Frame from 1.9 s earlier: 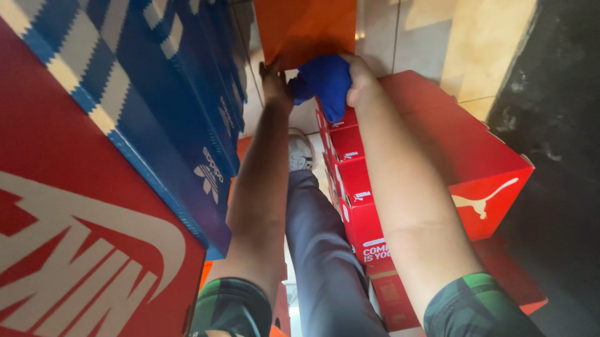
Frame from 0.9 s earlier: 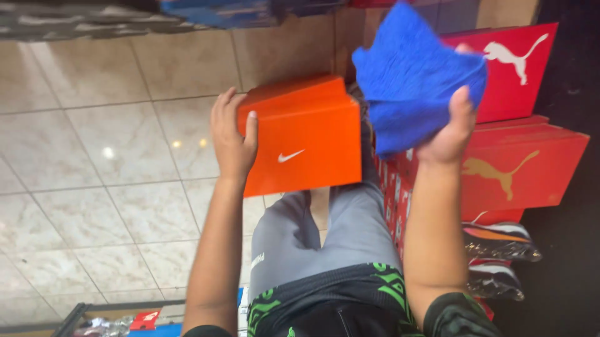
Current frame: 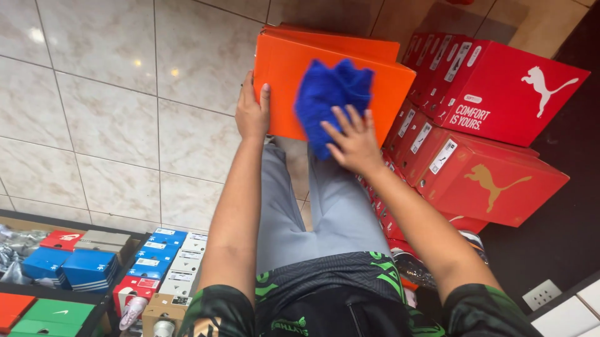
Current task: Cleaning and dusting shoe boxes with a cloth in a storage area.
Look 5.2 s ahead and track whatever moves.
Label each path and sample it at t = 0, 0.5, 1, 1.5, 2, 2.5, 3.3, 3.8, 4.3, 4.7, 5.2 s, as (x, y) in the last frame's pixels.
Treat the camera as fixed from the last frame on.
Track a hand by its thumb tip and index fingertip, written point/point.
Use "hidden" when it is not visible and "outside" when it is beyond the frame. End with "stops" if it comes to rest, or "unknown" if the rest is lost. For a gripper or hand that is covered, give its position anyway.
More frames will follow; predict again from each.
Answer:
blue cleaning cloth: (331, 101) (289, 57) (322, 55) (373, 84) (361, 80) (289, 56) (312, 66) (284, 74) (394, 110) (309, 47) (275, 29)
left hand: (266, 86)/(251, 71) (262, 80)/(264, 68) (241, 70)/(244, 51) (253, 72)/(247, 56) (247, 74)/(245, 58) (247, 79)/(249, 67) (234, 79)/(232, 56) (220, 79)/(218, 57) (284, 77)/(275, 60) (262, 74)/(255, 59) (259, 75)/(251, 63)
right hand: (328, 144)/(322, 123) (278, 108)/(264, 70) (288, 97)/(296, 60) (333, 110)/(352, 82) (325, 116)/(335, 84) (266, 106)/(266, 69) (288, 110)/(290, 75) (263, 121)/(256, 91) (361, 138)/(378, 114) (288, 97)/(287, 61) (255, 47)/(260, 23)

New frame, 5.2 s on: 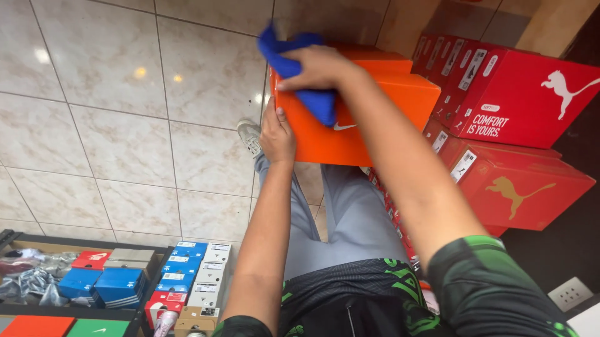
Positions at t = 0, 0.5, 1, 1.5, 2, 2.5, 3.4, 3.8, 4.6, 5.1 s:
blue cleaning cloth: (295, 67) (402, 76) (335, 77) (329, 70) (421, 84) (330, 74) (391, 78) (310, 86) (327, 115) (343, 98)
left hand: (280, 110)/(272, 97) (283, 108)/(276, 96) (282, 109)/(276, 98) (281, 105)/(275, 94) (282, 106)/(277, 94) (284, 106)/(278, 94) (280, 106)/(275, 89) (276, 109)/(275, 96) (241, 128)/(255, 108) (284, 120)/(269, 101)
right hand: (278, 89)/(279, 60) (382, 91)/(393, 71) (310, 85)/(316, 61) (296, 70)/(308, 56) (401, 60)/(407, 69) (307, 49)/(321, 56) (368, 117)/(372, 89) (288, 131)/(288, 98) (304, 155)/(307, 128) (306, 134)/(317, 105)

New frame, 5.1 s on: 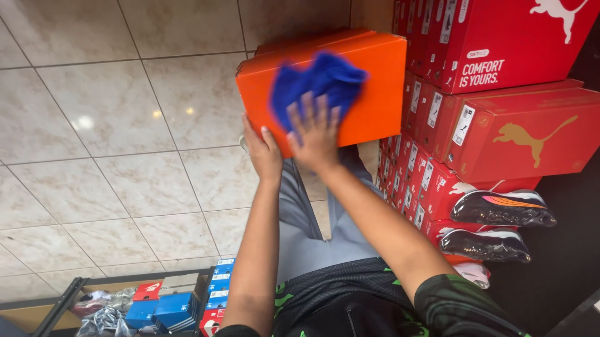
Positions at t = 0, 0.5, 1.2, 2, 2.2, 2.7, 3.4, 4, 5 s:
blue cleaning cloth: (314, 89) (387, 83) (400, 88) (397, 66) (401, 116) (404, 80) (419, 104) (309, 105) (281, 156)
orange Nike shoe box: (323, 96) (329, 104) (332, 99) (327, 102) (326, 99) (328, 103) (330, 98) (337, 101) (337, 101)
left hand: (263, 128)/(243, 115) (272, 118)/(245, 108) (276, 117)/(249, 108) (275, 117)/(248, 109) (274, 116)/(248, 107) (276, 116)/(250, 106) (279, 111)/(252, 101) (306, 115)/(287, 98) (259, 143)/(262, 125)
right hand: (290, 135)/(288, 104) (379, 70)/(390, 55) (387, 68)/(387, 57) (395, 45)/(391, 40) (393, 91)/(396, 93) (393, 58)/(393, 55) (442, 94)/(446, 92) (353, 93)/(345, 76) (342, 99)/(353, 64)

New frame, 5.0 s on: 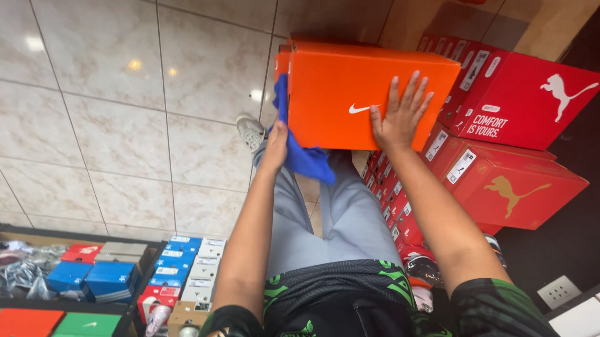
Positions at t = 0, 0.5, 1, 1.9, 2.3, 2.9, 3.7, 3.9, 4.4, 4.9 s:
blue cleaning cloth: (295, 140) (292, 133) (294, 111) (291, 143) (295, 138) (300, 141) outside (448, 22) (413, 12) (361, 4)
orange Nike shoe box: (366, 100) (366, 100) (366, 100) (366, 100) (366, 100) (375, 111) (395, 61) (382, 59) (385, 67) (388, 67)
left hand: (281, 120)/(286, 104) (286, 105)/(288, 89) (289, 69)/(288, 50) (278, 115)/(282, 111) (293, 95)/(284, 93) (302, 134)/(293, 122) (408, 52)/(412, 9) (438, 76)/(466, 55) (428, 70)/(443, 29) (387, 22)/outside
right hand: (371, 106)/(394, 77) (374, 110)/(397, 79) (375, 111)/(398, 84) (373, 118)/(396, 92) (373, 119)/(396, 93) (433, 130)/(442, 115) (469, 71)/(479, 61) (459, 85)/(469, 68) (465, 91)/(466, 62) (463, 92)/(464, 61)

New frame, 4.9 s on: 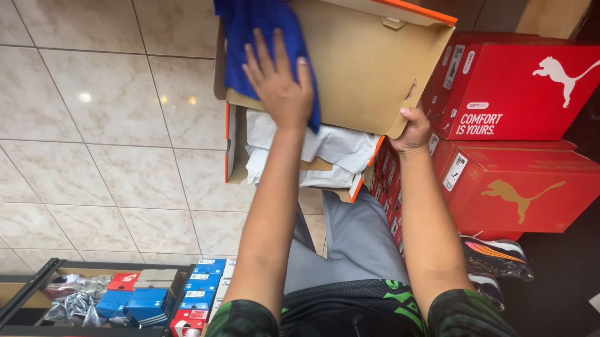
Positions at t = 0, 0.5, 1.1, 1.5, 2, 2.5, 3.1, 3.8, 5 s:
blue cleaning cloth: (267, 51) (290, 49) (352, 52) (334, 49) (249, 64) (259, 61) (278, 56) (291, 56) (242, 217)
orange Nike shoe box: (321, 98) (326, 100) (314, 104) (313, 106) (315, 109) (318, 109) (316, 109) (313, 109) (321, 153)
left hand: (301, 59)/(277, 31) (326, 74)/(308, 39) (372, 93)/(364, 55) (362, 96)/(360, 52) (286, 79)/(261, 50) (303, 83)/(275, 55) (319, 84)/(300, 47) (320, 88)/(310, 48) (265, 188)/(245, 158)
right hand: (403, 111)/(402, 77) (408, 113)/(407, 73) (402, 109)/(400, 75) (399, 108)/(399, 77) (401, 113)/(400, 78) (407, 111)/(406, 77) (405, 112)/(404, 81) (406, 108)/(404, 76) (374, 149)/(386, 132)

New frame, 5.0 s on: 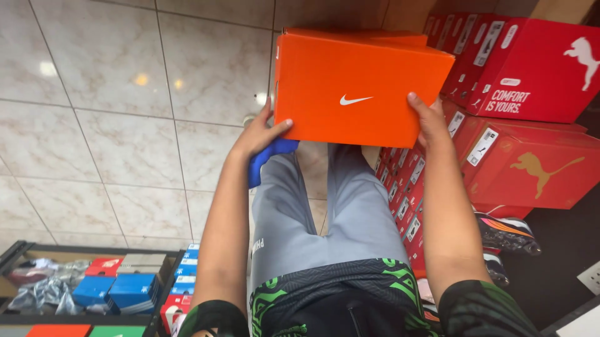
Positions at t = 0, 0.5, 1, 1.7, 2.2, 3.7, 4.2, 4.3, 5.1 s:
blue cleaning cloth: (267, 157) (267, 191) (271, 150) (478, 43) outside outside outside outside outside
orange Nike shoe box: (356, 92) (360, 102) (435, 60) outside outside outside outside outside hidden
left hand: (298, 121)/(273, 97) (293, 163)/(259, 116) (314, 109)/(317, 91) outside outside outside outside outside outside
right hand: (407, 94)/(418, 79) (431, 111)/(423, 95) (529, 180)/(481, 131) outside outside outside outside outside outside

